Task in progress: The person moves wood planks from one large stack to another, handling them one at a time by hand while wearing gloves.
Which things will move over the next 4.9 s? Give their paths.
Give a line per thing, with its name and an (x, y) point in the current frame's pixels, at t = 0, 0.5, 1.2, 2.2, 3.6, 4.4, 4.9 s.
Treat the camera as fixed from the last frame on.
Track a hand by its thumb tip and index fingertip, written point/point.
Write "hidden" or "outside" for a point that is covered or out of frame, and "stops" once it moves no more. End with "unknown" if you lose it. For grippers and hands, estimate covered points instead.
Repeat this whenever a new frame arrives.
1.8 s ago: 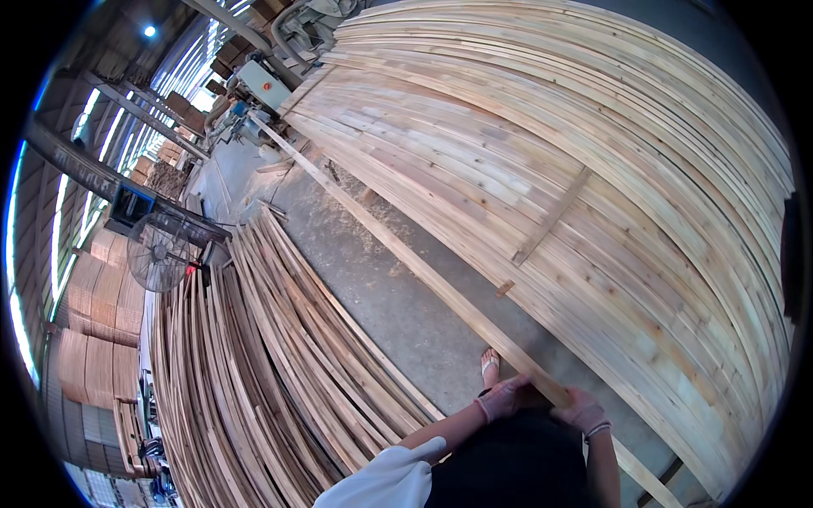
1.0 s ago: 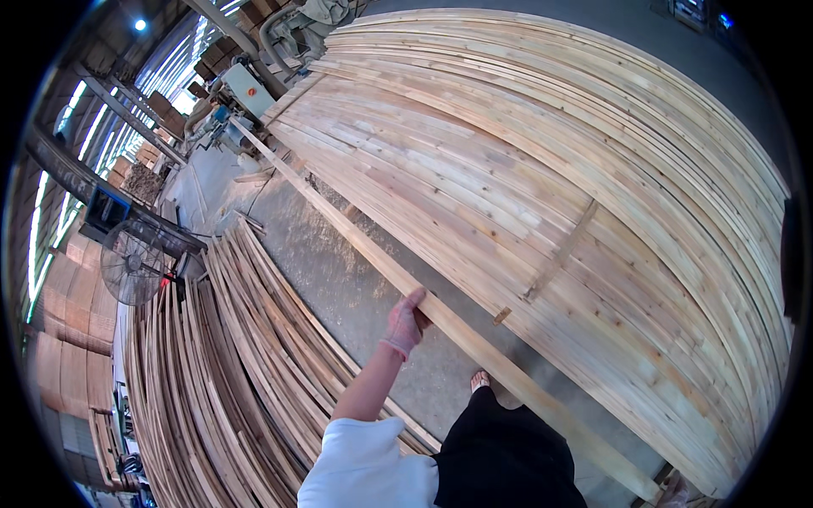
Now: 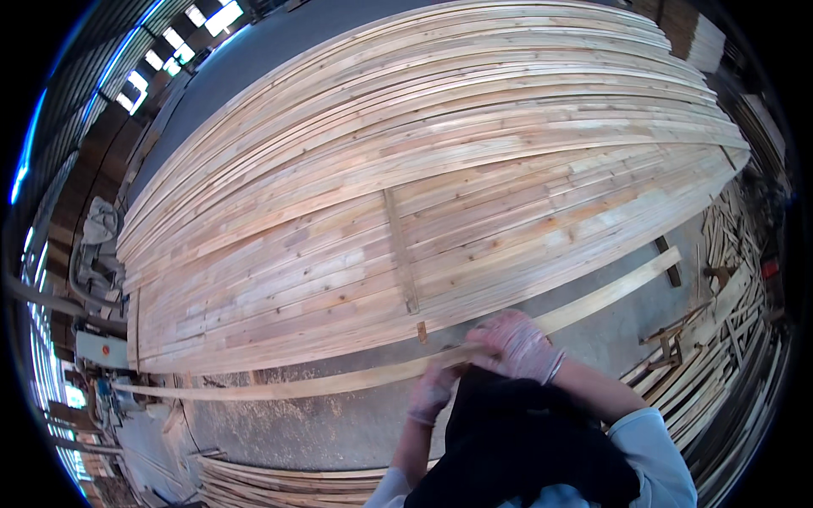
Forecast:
long pale wood plank: (343, 382) (299, 395) (240, 392) (141, 386) hidden hidden hidden
long pale wood plank: (406, 178) (406, 178) (406, 178) (311, 243) (355, 401) (400, 405) (347, 415)
left hand: (443, 364)/(457, 356) (348, 392)/(368, 380) (344, 402)/(354, 391) (386, 370)/(399, 355) (437, 364)/(445, 358) (518, 354)/(528, 343) (442, 372)/(453, 359)
right hand: (478, 358)/(478, 341) (511, 348)/(524, 337) (492, 296)/(488, 265) (561, 215)/(561, 205) (650, 305)/(653, 302) (539, 356)/(529, 345) (665, 256)/(667, 249)

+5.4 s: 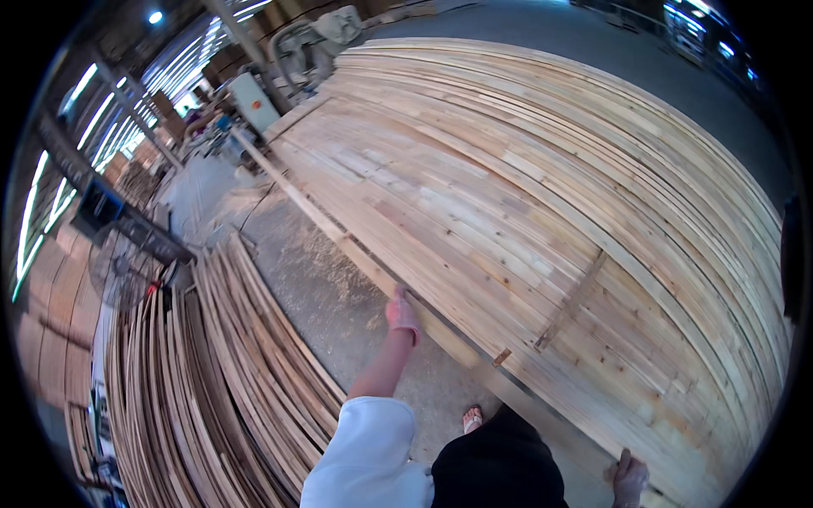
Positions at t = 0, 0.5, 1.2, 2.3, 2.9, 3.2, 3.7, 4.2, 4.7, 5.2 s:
long pale wood plank: (387, 284) (438, 278) (434, 300) (250, 149) (250, 149) (250, 149) (250, 149) hidden hidden hidden
long pale wood plank: hidden (596, 230) (596, 230) (561, 215) (465, 265) (445, 285) (437, 318) (436, 353) (458, 363) (458, 355)
left hand: (398, 284)/(409, 288) (452, 341)/(465, 346) (402, 318)/(422, 319) (445, 353)/(468, 351) (469, 337)/(497, 342) (493, 344)/(508, 349) (495, 365)/(506, 367) (504, 399)/(512, 401) (540, 437)/(551, 441) (537, 418)/(539, 416)
right hand: (623, 455)/(619, 469) (509, 378)/(515, 383) (540, 410)/(546, 412) (690, 333)/(689, 336) (596, 479)/(598, 468) (573, 497)/(577, 491) outside (627, 507)/(631, 506) (568, 464)/(574, 457) (636, 476)/(640, 479)

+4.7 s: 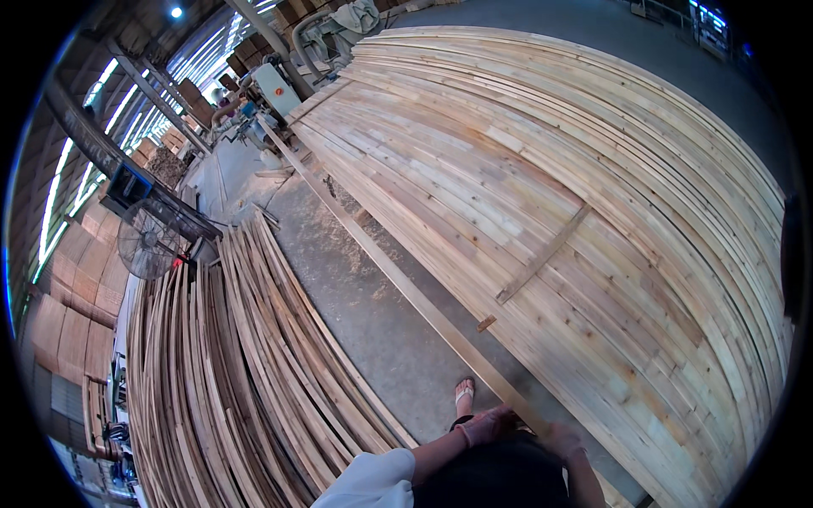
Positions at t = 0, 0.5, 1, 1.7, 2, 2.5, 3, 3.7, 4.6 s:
long pale wood plank: (426, 309) (421, 297) (370, 251) (372, 231) (360, 233) (370, 234) (357, 209) (315, 152) (315, 152)
long pale wood plank: hidden hidden hidden hidden hidden (594, 202) (594, 202) (552, 187) (426, 236)
left hand: (510, 404)/(522, 410) (502, 378)/(507, 379) (427, 298)/(437, 302) (384, 250)/(404, 251) (461, 356)/(475, 365) (391, 279)/(411, 287) (431, 307)/(442, 314) (438, 329)/(443, 339) (467, 308)/(482, 311)
right hand: (537, 439)/(547, 434) (611, 471)/(617, 476) (658, 507)/outside (518, 358)/(525, 370) (441, 332)/(453, 320) (510, 383)/(514, 385) (535, 300)/(551, 299) (678, 297)/(678, 297) (508, 439)/(521, 426)

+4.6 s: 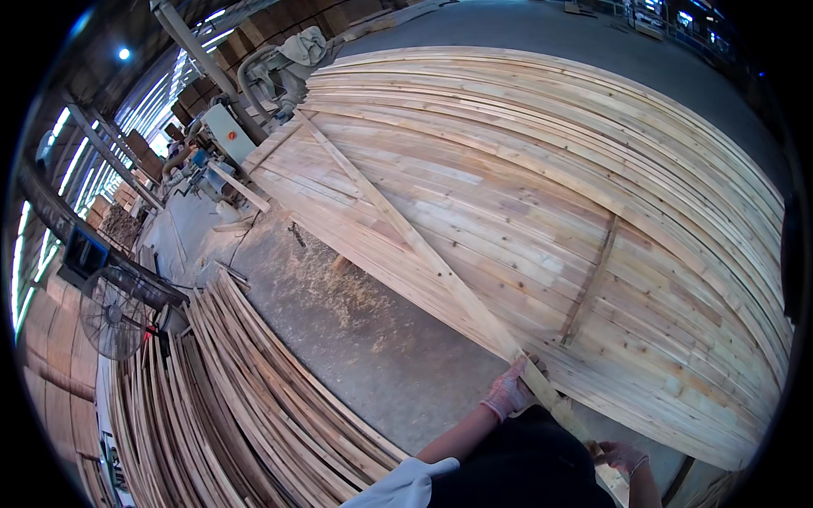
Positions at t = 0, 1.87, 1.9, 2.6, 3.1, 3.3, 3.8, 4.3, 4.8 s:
long pale wood plank: (457, 290) (532, 415) (520, 410) (447, 338) (435, 284) (423, 276) (551, 264) (425, 245) (275, 170)
long pale wood plank: hidden hidden hidden hidden hidden (627, 209) (627, 209) (627, 209) (576, 200)
left hand: (522, 358)/(535, 356) (551, 430)/(557, 429) (546, 428)/(551, 427) (418, 310)/(427, 313) (397, 300)/(411, 293) (490, 384)/(499, 385) (454, 356)/(469, 361) (410, 337)/(425, 338) (456, 410)/(467, 416)
right hand: (592, 464)/(593, 447) (593, 450)/(591, 441) (597, 448)/(595, 440) (682, 444)/(679, 453) (594, 388)/(598, 396) (531, 371)/(535, 370) (565, 387)/(566, 378) (673, 306)/(684, 290) (698, 278)/(696, 280)

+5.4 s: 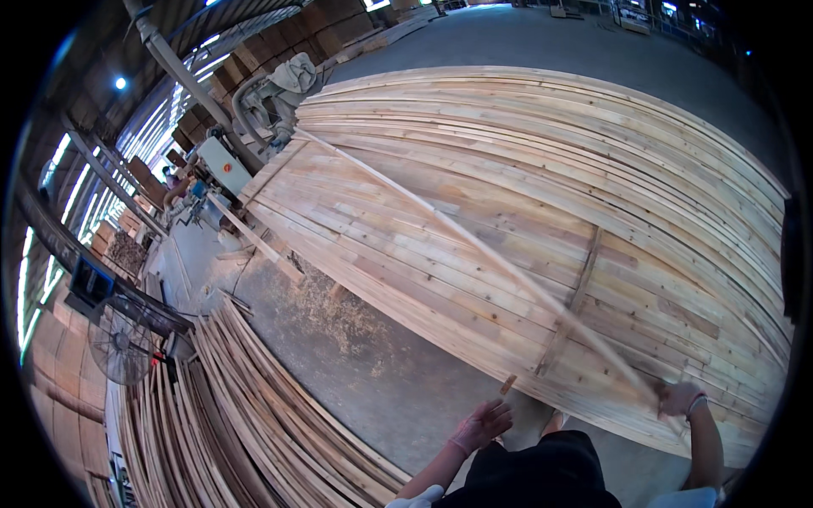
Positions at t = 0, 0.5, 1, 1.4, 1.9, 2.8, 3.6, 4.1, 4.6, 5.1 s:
long pale wood plank: (495, 259) (448, 319) (452, 360) (463, 403) (457, 412) (437, 396) (358, 321) (404, 350) (400, 344) (349, 306)
left hand: (488, 401)/(503, 401) (516, 386)/(531, 388) (520, 410)/(535, 412) (520, 429)/(537, 429) (502, 444)/(523, 440) (509, 425)/(520, 422) (333, 296)/(346, 292) (508, 429)/(521, 428) (417, 379)/(441, 376) (454, 391)/(466, 394)
right hand: (662, 413)/(668, 405) (613, 490)/(618, 488) outside (647, 501)/(649, 502) (646, 491)/(646, 491) (679, 476)/(686, 472) (644, 438)/(647, 444) (480, 400)/(490, 391) (555, 440)/(564, 436) (638, 313)/(646, 311)

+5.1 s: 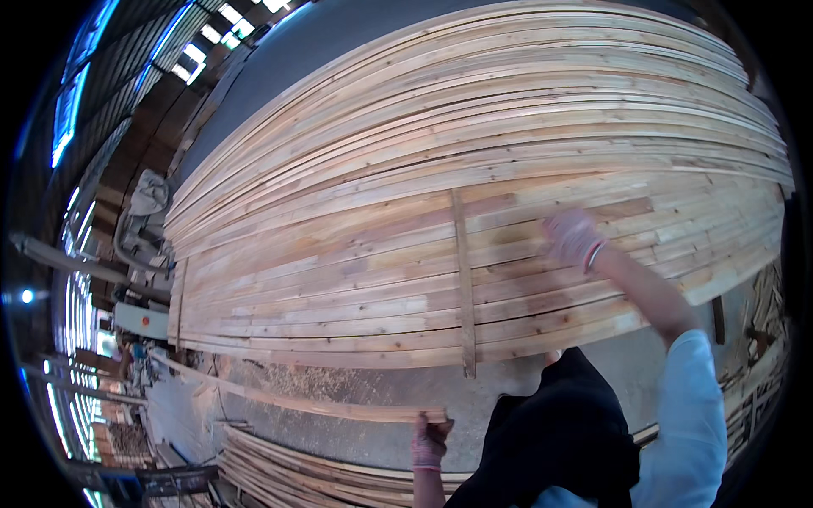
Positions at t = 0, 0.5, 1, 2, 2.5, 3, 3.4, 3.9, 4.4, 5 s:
long pale wood plank: (286, 401) (229, 380) (229, 380) (229, 380) hidden hidden hidden hidden hidden hidden
long pale wood plank: (457, 180) (424, 185) (400, 249) (386, 391) (430, 442) (435, 437) (447, 443) (408, 447) (313, 411) (335, 418)
left hand: (416, 416)/(431, 410) (430, 439)/(449, 436) (438, 413)/(454, 411) (494, 395)/(503, 390) (509, 419)/(516, 416) (515, 422)/(521, 416) (532, 419)/(537, 413) (453, 428)/(462, 418) (316, 389)/(326, 381) (420, 413)/(426, 412)
right hand: (545, 250)/(555, 238) (592, 165)/(594, 167) (614, 253)/(616, 247) (690, 421)/(696, 403) (698, 408)/(699, 389) (638, 411)/(641, 392) (613, 406)/(608, 392) (745, 327)/(746, 324) (688, 333)/(693, 339) (478, 402)/(493, 396)

